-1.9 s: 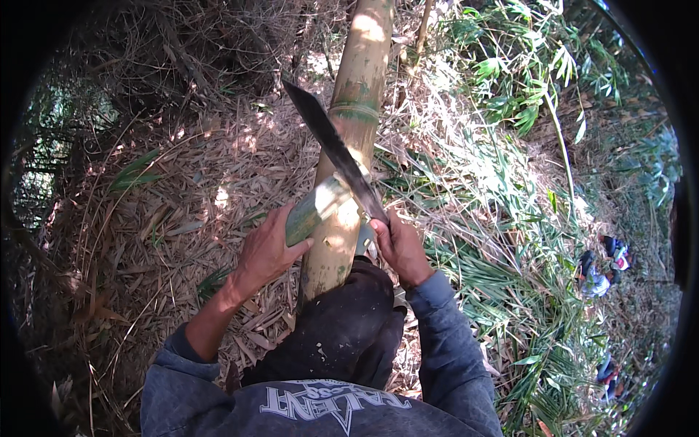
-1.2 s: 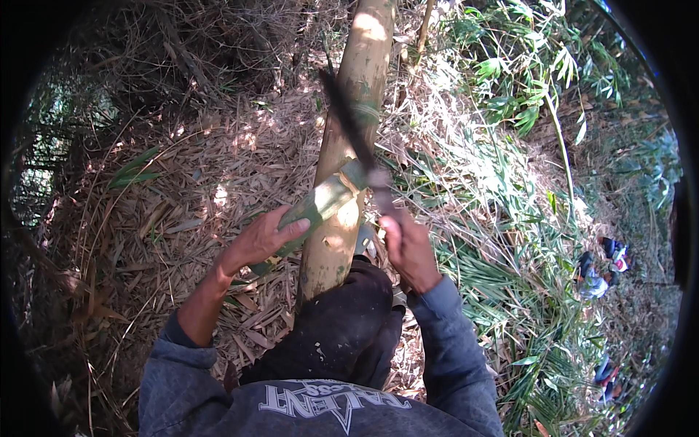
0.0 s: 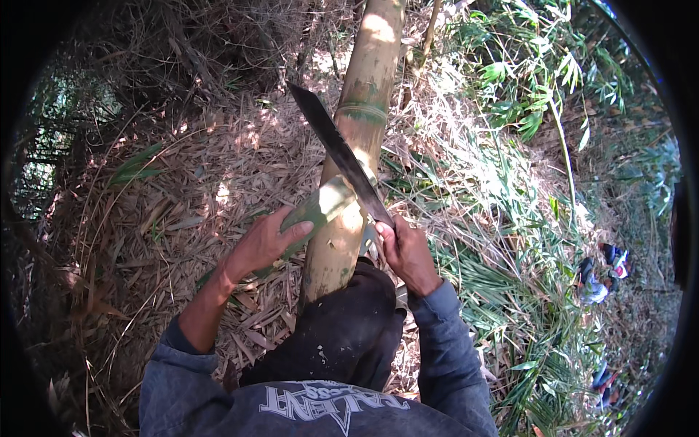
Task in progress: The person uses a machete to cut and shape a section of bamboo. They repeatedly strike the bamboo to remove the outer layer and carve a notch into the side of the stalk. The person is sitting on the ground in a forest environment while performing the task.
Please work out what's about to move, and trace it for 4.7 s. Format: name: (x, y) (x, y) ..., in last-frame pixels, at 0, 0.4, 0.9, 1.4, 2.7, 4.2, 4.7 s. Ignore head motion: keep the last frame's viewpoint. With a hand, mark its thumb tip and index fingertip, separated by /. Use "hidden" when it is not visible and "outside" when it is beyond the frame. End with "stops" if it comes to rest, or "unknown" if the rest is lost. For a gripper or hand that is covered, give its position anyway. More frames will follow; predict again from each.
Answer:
machete with wooden handle: (346, 161) (359, 152) (365, 147) (381, 134) (332, 173) (346, 173) (340, 174)
green bamboo section: (310, 216) (311, 213) (312, 214) (313, 213) (305, 226) (314, 232) (306, 232)
left hand: (311, 225)/(301, 215) (312, 226)/(299, 219) (311, 226)/(300, 222) (311, 232)/(297, 218) (303, 251)/(284, 207) (309, 261)/(294, 211) (307, 255)/(291, 212)
right hand: (379, 224)/(389, 227) (386, 230)/(397, 234) (388, 218)/(391, 219) (394, 220)/(400, 225) (369, 235)/(375, 234) (372, 239)/(384, 241) (373, 239)/(385, 244)

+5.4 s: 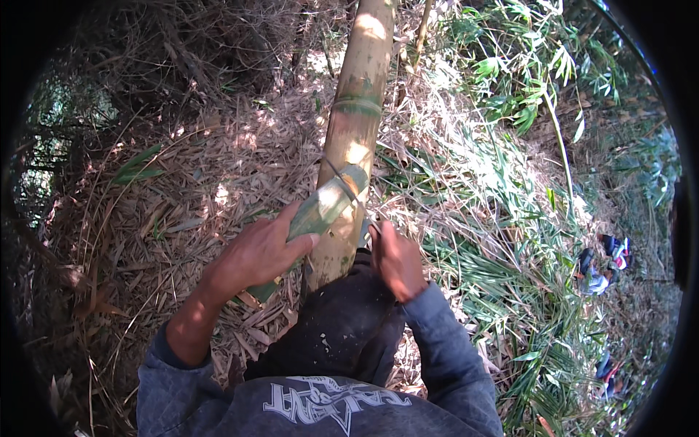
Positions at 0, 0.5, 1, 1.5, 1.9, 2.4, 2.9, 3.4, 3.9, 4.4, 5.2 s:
machete with wooden handle: (341, 179) (341, 168) (345, 145) (342, 170) (352, 152) (335, 173) (335, 174) (355, 142) (352, 152) (348, 161) (383, 124)
green bamboo section: (309, 221) (310, 222) (302, 226) (305, 227) (306, 229) (305, 227) (308, 228) (301, 226) (308, 217) (302, 210) (302, 207)
left hand: (314, 240)/(300, 206) (315, 239)/(302, 208) (309, 232)/(302, 214) (312, 230)/(306, 218) (310, 228)/(308, 223) (311, 248)/(296, 212) (316, 246)/(303, 218) (296, 241)/(295, 223) (307, 228)/(303, 214) (304, 223)/(299, 203) (301, 214)/(299, 206)
right hand: (371, 236)/(379, 233) (373, 232)/(384, 234) (374, 232)/(382, 230) (372, 233)/(381, 237) (376, 235)/(383, 236) (371, 235)/(382, 235) (370, 229)/(382, 230) (377, 225)/(385, 227) (380, 222)/(392, 226) (381, 226)/(394, 226) (382, 215)/(390, 218)

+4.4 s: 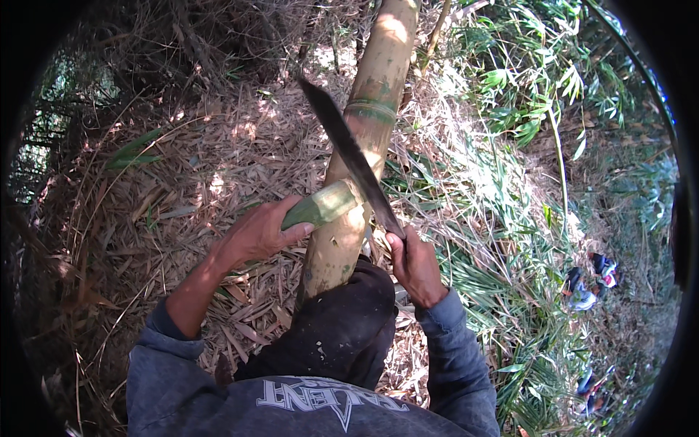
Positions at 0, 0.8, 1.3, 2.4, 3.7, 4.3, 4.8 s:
machete with wooden handle: (359, 166) (401, 132) (356, 177) (357, 164) (361, 159) (355, 167) (356, 164)
left hand: (309, 228)/(303, 204) (306, 218)/(303, 207) (317, 230)/(304, 206) (311, 213)/(303, 204) (313, 206)/(307, 203) (314, 208)/(308, 199) (314, 199)/(309, 203)
right hand: (388, 236)/(400, 237) (392, 227)/(398, 230) (377, 235)/(376, 243) (381, 234)/(389, 240) (385, 233)/(396, 237) (375, 232)/(384, 236) (383, 230)/(395, 235)

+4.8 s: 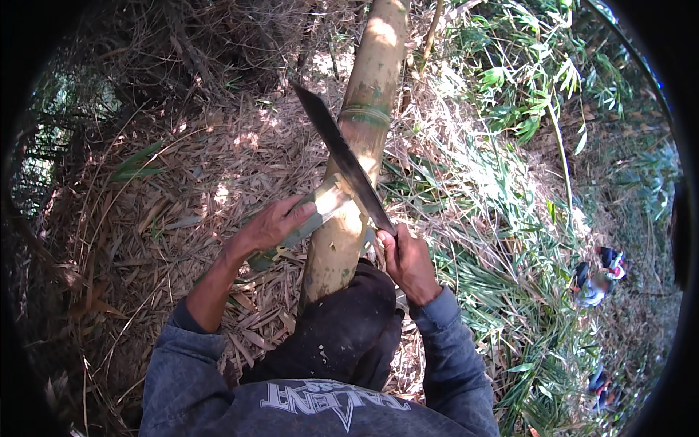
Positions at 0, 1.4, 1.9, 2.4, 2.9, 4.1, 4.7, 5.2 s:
machete with wooden handle: (352, 169) (353, 165) (367, 150) (352, 170) (379, 137) (340, 170) (351, 168) (387, 131)
green bamboo section: (309, 214) (311, 211) (311, 214) (317, 207) (313, 210) (316, 210) stops
left hand: (312, 205)/(308, 209) (323, 214)/(312, 195) (315, 203)/(315, 200) (322, 206)/(307, 198) (317, 198)/(315, 194) (327, 225)/(315, 195) stops

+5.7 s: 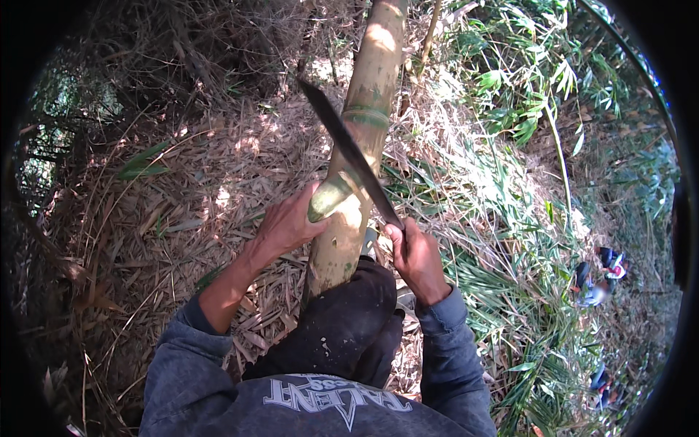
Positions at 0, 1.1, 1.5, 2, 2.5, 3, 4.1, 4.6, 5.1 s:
machete with wooden handle: (359, 163) (352, 168) (353, 164) (346, 167) (391, 132) (353, 175) (457, 162) (536, 358) (517, 400)
green bamboo section: (323, 203) (326, 205) (321, 206) (318, 207) (323, 208) (322, 208) (349, 223) (419, 359) (417, 394)
left hand: (329, 223)/(317, 185) (329, 223)/(315, 184) (326, 222)/(308, 190) (326, 223)/(315, 194) (325, 223)/(311, 190) (326, 225)/(316, 191) (343, 242)/(346, 201) (394, 339)/(440, 340) (397, 377)/(438, 377)
right hand: (386, 228)/(398, 233) (378, 223)/(389, 220) (384, 232)/(396, 228) (377, 226)/(389, 228) (387, 228)/(395, 229) (382, 229)/(396, 233) (411, 237)/(422, 233) (474, 393)/(476, 384) (480, 421)/(481, 407)

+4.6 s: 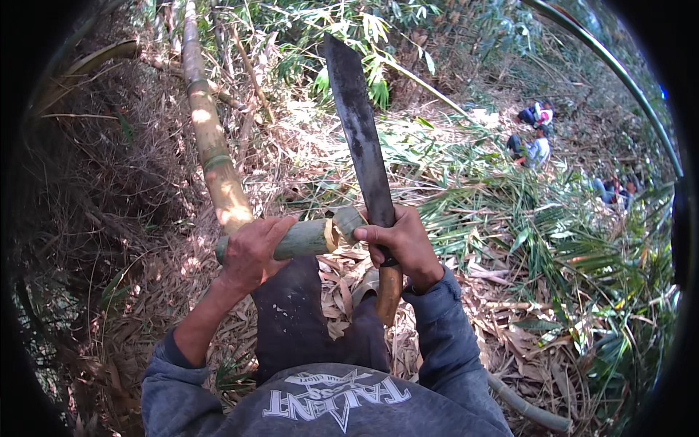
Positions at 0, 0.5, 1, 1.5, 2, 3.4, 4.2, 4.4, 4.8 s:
machete with wooden handle: (369, 167) (402, 199) (352, 180) (377, 217) (371, 248) (389, 253) (412, 276) (453, 308) (421, 374)
green bamboo section: (293, 239) (320, 267) (307, 299) (300, 257) (305, 244) (315, 272) (377, 286) (433, 328) (442, 385)
left hand: (288, 252)/(294, 218) (314, 276)/(323, 244) (323, 273)/(326, 229) (247, 207)/(255, 193) (232, 212)/(242, 207) (267, 253)/(261, 249) (235, 234)/(250, 238) (236, 234)/(248, 233) (241, 242)/(257, 237)
right hand: (356, 230)/(359, 227) (397, 248)/(395, 242) (341, 237)/(347, 238) (359, 263)/(355, 256) (357, 279)/(358, 280) (371, 274)/(373, 271) (403, 300)/(404, 301) (440, 336)/(446, 331) (456, 383)/(460, 380)

